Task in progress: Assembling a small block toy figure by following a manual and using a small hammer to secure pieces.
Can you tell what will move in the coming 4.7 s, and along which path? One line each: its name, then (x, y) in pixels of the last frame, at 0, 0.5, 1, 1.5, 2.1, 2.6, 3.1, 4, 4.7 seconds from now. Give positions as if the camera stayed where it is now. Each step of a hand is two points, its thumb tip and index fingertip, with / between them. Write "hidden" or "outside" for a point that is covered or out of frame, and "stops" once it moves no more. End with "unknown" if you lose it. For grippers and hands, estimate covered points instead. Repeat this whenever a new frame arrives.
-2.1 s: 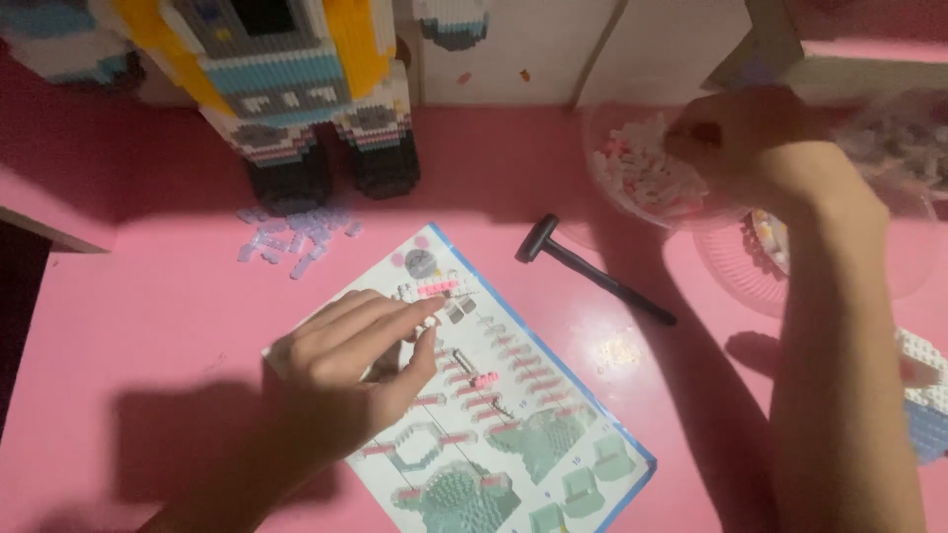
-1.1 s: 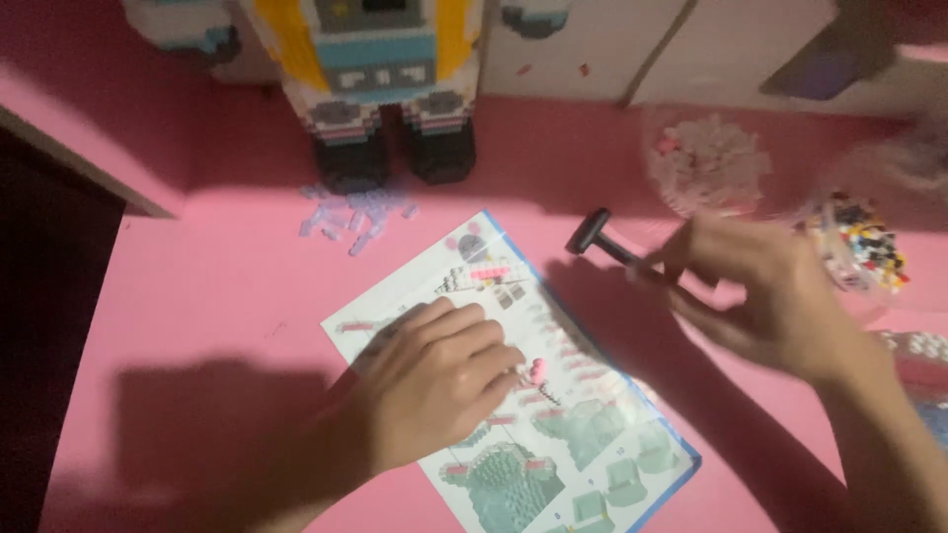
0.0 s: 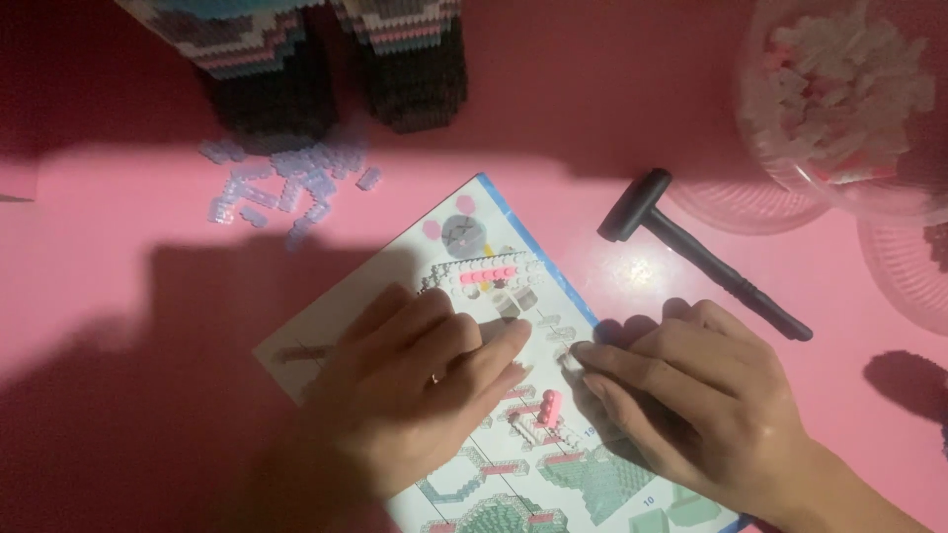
small black hammer: (699, 255) (699, 255) (699, 255) (699, 255) (699, 255) (699, 255) (699, 255) (718, 298) (618, 362)
white block strip: hidden hidden (540, 358) (537, 360) hidden hidden hidden (530, 368) (523, 371)
tiny white brick: (570, 360) (561, 349) (552, 364) (548, 366) (543, 363) (541, 363) hidden hidden hidden
left hand: (526, 354)/(517, 336) (524, 362)/(519, 342) (538, 354)/(538, 335) (539, 356)/(534, 335) (533, 356)/(529, 339) (531, 351)/(527, 351) (474, 359)/(490, 395) (528, 387)/(529, 352) (535, 396)/(523, 346)
right hand: (585, 375)/(582, 355) (588, 368)/(567, 348) (559, 385)/(548, 352) (560, 374)/(544, 350) (558, 366)/(544, 348) (549, 363)/(551, 349) (532, 420)/(552, 357) (779, 400)/(808, 352) (696, 440)/(691, 411)

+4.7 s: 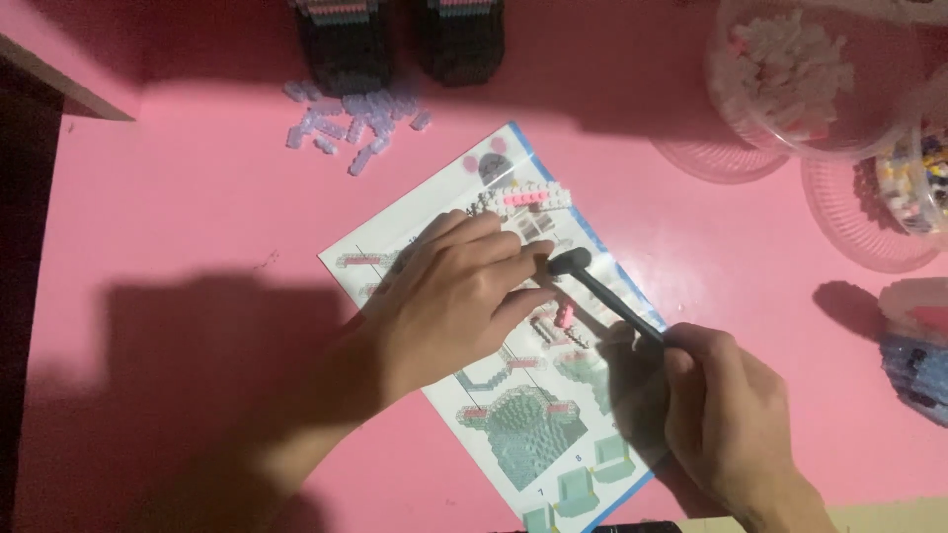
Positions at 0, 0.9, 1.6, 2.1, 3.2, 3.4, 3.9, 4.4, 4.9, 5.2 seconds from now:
small black hammer: (615, 303) (673, 300) (714, 241) stops
white block strip: (545, 278) hidden hidden hidden (570, 281) stops
left hand: (554, 300)/(545, 259) (559, 284)/(540, 278) (547, 253)/(552, 264) (555, 289)/(552, 255) (572, 298)/(560, 267) (569, 311)/(561, 268) (558, 299)/(562, 269) (552, 294)/(563, 269) (556, 287)/(564, 264) (562, 286)/(564, 263)
right hand: (683, 359)/(678, 338) (749, 355)/(720, 348) (570, 347)/(597, 330) (581, 258)/(617, 256) (584, 308)/(577, 260) (591, 305)/(579, 254) (582, 299)/(572, 253) (580, 298)/(572, 256) (577, 298)/(578, 262) (578, 298)/(572, 255)

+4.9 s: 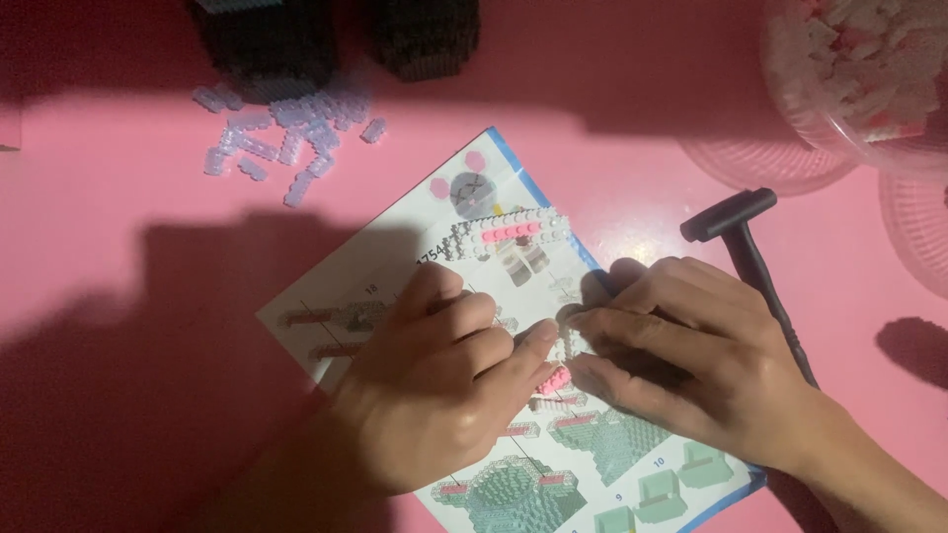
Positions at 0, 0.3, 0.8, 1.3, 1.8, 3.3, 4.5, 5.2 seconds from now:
small black hammer: (755, 274) (755, 274) (755, 274) (755, 274) (755, 274) (787, 410) (678, 396) (779, 323)
left hand: (548, 346)/(559, 323) (556, 346)/(558, 323) (551, 343)/(557, 325) (548, 351)/(553, 324) (545, 350)/(554, 323) (544, 344)/(549, 343) (551, 338)/(516, 377) (553, 349)/(558, 328)
right hand: (573, 370)/(576, 322) (575, 369)/(568, 312) (574, 368)/(573, 322) (573, 369)/(580, 323) (564, 365)/(574, 323) (835, 461)/(813, 446) (741, 447)/(703, 444) (796, 358)/(818, 353)

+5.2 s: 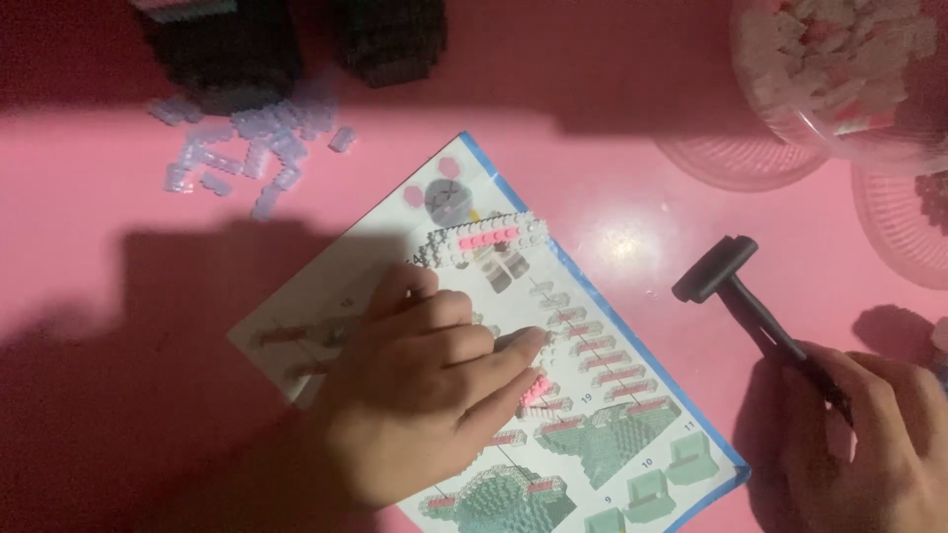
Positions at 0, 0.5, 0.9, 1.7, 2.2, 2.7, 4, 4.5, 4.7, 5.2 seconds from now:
small black hammer: (761, 323) (779, 336) stops
left hand: (538, 361)/(542, 339) (528, 360)/(528, 350) (532, 361)/(530, 360) (537, 373)/(536, 369) (536, 375)/(527, 381) (531, 378)/(530, 372) (545, 375)/(532, 382) (537, 377)/(538, 370) (538, 372)/(521, 386) (539, 373)/(517, 394)
right hand: (779, 358)/(799, 352) (548, 441)/(562, 420) (934, 235)/outside (888, 6)/(859, 19) (806, 8)/outside (808, 5)/outside outside outside outside outside

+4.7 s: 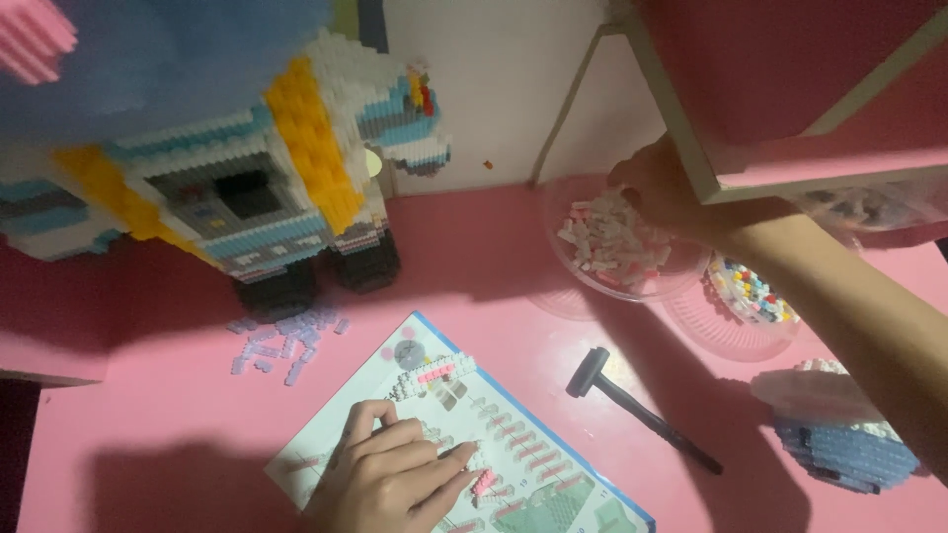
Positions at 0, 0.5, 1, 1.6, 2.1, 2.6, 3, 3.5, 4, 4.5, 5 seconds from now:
tiny white brick: hidden hidden hidden hidden hidden hidden (681, 416) (595, 452) (532, 479) (510, 437) (570, 460)
left hand: (468, 455)/(459, 468) (468, 455)/(456, 474) (466, 463)/(469, 453) (471, 454)/(467, 448) (471, 457)/(468, 453) (469, 454)/(465, 451) (463, 442)/(455, 446) (452, 446)/(456, 434) stops
right hand: (622, 189)/(606, 184) (605, 202)/(605, 191) (616, 227)/(661, 219) (632, 229)/(624, 249) (610, 245)/(654, 256) (641, 268)/(643, 277) (683, 413)/(684, 410) (500, 453)/(503, 431) (537, 491)/(534, 482) (514, 442)/(511, 423) (570, 486)/(568, 465)

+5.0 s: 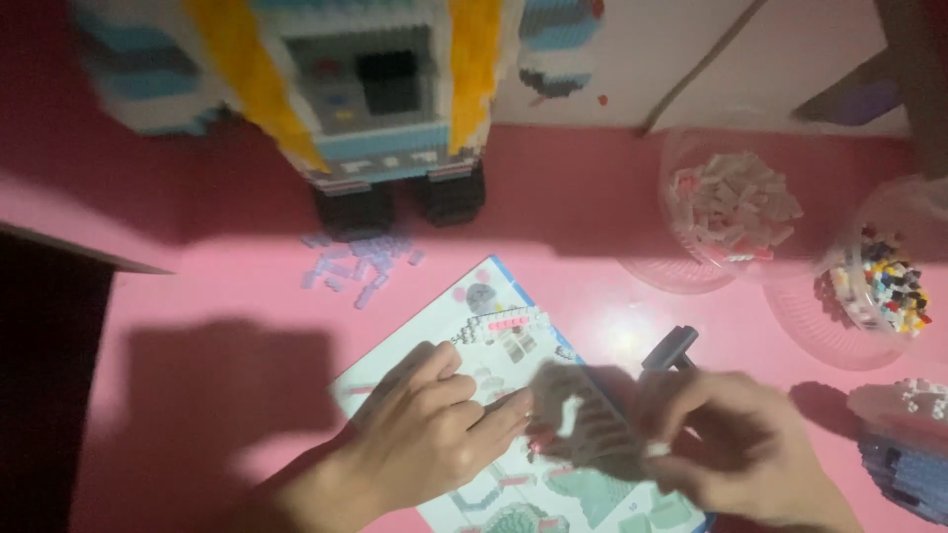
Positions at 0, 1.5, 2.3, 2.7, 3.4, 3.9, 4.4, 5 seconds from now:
small black hammer: (689, 369) (689, 369) (689, 369) (689, 369) (700, 397) (655, 506) (652, 465) (711, 384)
tiny white brick: (656, 447) (554, 415) stops
left hand: (527, 410)/(532, 391) (531, 425)/(527, 394) (525, 421)/(528, 391) (530, 428)/(527, 393) (533, 429)/(528, 396) (526, 425)/(532, 396) (520, 423)/(530, 397) (512, 418)/(529, 401)
right hand: (653, 474)/(657, 454) (570, 427)/(558, 404) (554, 429)/(550, 402) (553, 424)/(559, 402) (669, 402)/(693, 374) outside/(691, 521) (673, 463)/(660, 456) (726, 389)/(725, 376)

